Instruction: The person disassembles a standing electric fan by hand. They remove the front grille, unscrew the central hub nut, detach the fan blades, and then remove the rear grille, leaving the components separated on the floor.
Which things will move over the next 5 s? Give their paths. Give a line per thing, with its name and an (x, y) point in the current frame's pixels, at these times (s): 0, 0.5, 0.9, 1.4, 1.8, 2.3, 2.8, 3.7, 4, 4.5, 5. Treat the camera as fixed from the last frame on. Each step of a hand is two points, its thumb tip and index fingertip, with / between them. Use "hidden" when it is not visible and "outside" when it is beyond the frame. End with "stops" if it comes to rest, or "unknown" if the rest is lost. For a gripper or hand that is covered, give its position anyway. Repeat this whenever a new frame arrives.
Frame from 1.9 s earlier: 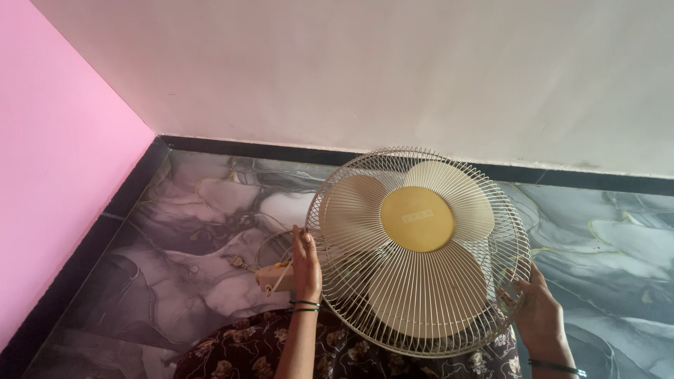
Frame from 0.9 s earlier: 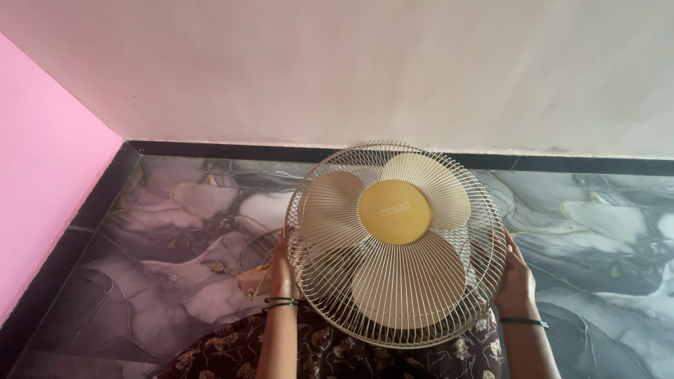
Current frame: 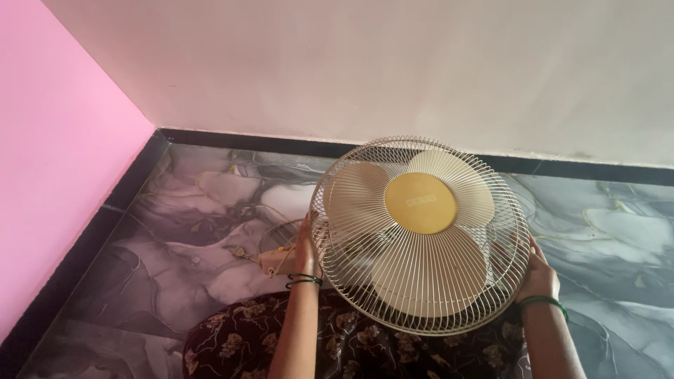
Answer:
front wire grille with yellow center: (420, 214) (417, 214) (420, 214) (421, 216) (422, 218) (419, 216) (421, 215) (418, 216) (419, 216) (420, 210) (418, 198)
left hand: (307, 221)/(313, 214) (287, 228)/(308, 215) (300, 241)/(308, 223) (323, 208)/(306, 187) (351, 208)/(327, 181) (347, 209)/(322, 184) (325, 219)/(303, 208) (332, 223)/(310, 206) (332, 222)/(308, 205) (329, 219)/(305, 200) (314, 211)/(294, 187)
right hand: (529, 248)/(524, 230) (528, 248)/(521, 229) (540, 243)/(527, 228) (536, 226)/(539, 211) (520, 222)/(529, 207) (515, 221)/(528, 205) (529, 234)/(537, 222) (524, 232)/(528, 218) (523, 233)/(529, 222) (535, 231)/(535, 216) (540, 224)/(540, 204)

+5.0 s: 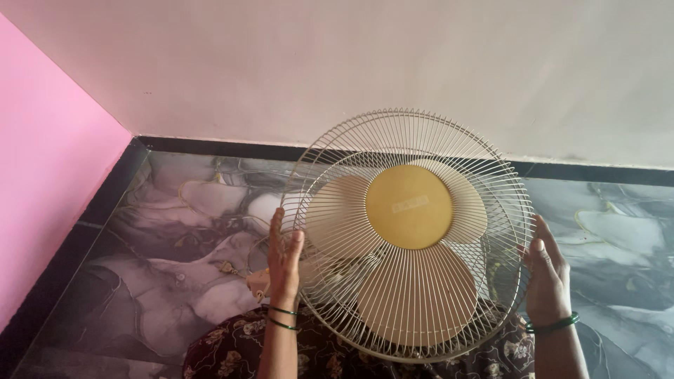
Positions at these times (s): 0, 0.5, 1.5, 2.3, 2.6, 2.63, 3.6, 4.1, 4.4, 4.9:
front wire grille with yellow center: (409, 216) (378, 178) (390, 180) (396, 202) (394, 203) (394, 203) (384, 232) (359, 199) (315, 179) (233, 187)
left hand: (299, 233)/(278, 206) (235, 237)/(210, 188) (402, 310)/(457, 305) (375, 350)/(392, 333) (367, 356)/(380, 335) (366, 340)/(379, 327) (251, 228)/(257, 202) (240, 253)/(237, 219) (218, 253)/(206, 226) (164, 273)/(145, 258)
right hand: (536, 242)/(536, 218) (498, 206)/(509, 170) (475, 153)/(414, 148) (558, 228)/(492, 197) (556, 237)/(500, 201) (553, 238)/(501, 201) (553, 215)/(486, 186) (508, 200)/(465, 179) (491, 206)/(452, 187) (463, 228)/(443, 203)

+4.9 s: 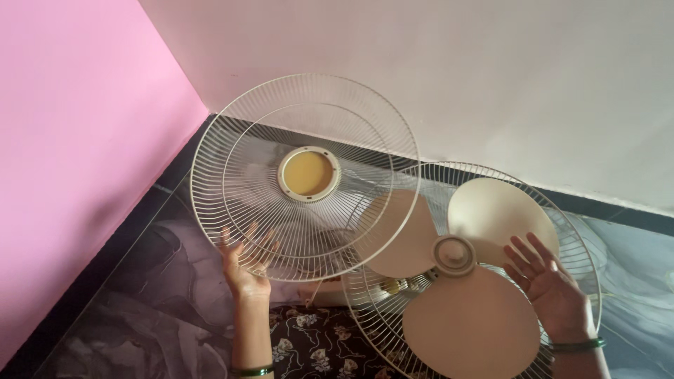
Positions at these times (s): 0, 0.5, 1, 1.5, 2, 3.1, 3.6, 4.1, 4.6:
front wire grille with yellow center: (309, 175) (273, 190) (273, 205) (275, 205) stops
electric fan with cream blades and rear grille: (463, 272) (463, 272) (463, 272) (463, 272) (463, 272) (488, 274) (500, 278) stops
cream plastic hub nut: (455, 254) (455, 254) (455, 254) (455, 254) (455, 254) (455, 254) (455, 254) (470, 255) (472, 257)
left hand: (240, 244)/(223, 226) (236, 245)/(212, 239) (237, 252)/(219, 247) (235, 245)/(231, 266) (283, 233)/(261, 230) (380, 266)/(356, 245) (386, 251)/(355, 227) (480, 260)/(491, 237) (493, 267)/(480, 244)
right hand: (553, 265)/(528, 234) (549, 261)/(534, 236) (552, 265)/(535, 239) (548, 269)/(532, 244) (544, 281)/(531, 252) (521, 299)/(528, 273) (516, 303)/(515, 280) (511, 305)/(511, 285) (509, 309)/(512, 288)

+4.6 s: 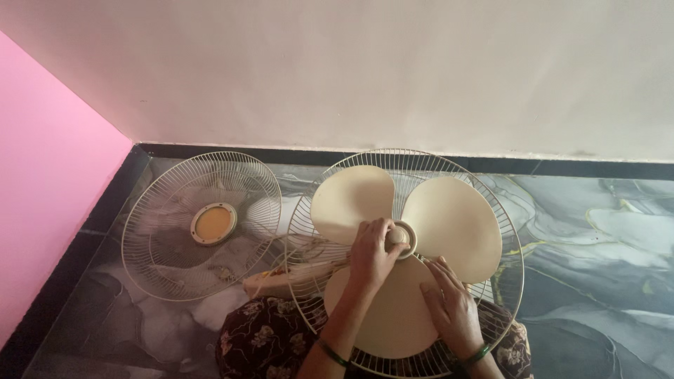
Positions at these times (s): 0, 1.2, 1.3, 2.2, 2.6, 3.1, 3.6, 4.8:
left hand: (409, 246)/(392, 227) (384, 253)/(387, 210) (386, 251)/(387, 207) (406, 267)/(383, 206) (404, 262)/(385, 203) (408, 266)/(386, 201) stops
right hand: (426, 283)/(428, 262) (391, 241)/(399, 232) (391, 240)/(396, 232) (401, 247)/(385, 234) (397, 251)/(395, 238) (404, 240)/(387, 238) (403, 252)/(395, 242) (400, 248)/(398, 229)

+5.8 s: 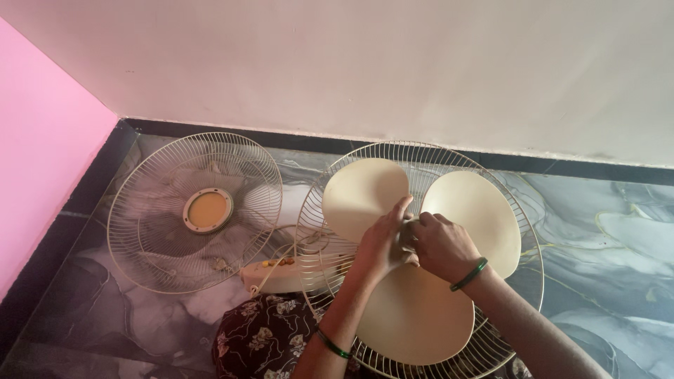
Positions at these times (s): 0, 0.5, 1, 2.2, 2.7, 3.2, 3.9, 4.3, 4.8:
left hand: (419, 261)/(408, 196) (421, 267)/(408, 197) (413, 250)/(413, 214) (397, 238)/(415, 221) (416, 256)/(419, 221) (407, 250)/(420, 227) (410, 248)/(424, 230) (408, 240)/(422, 229) (414, 245)/(423, 223)
right hand: (412, 245)/(412, 234) (425, 241)/(409, 240) (439, 232)/(426, 210) (428, 255)/(425, 220) (430, 252)/(424, 221) stops

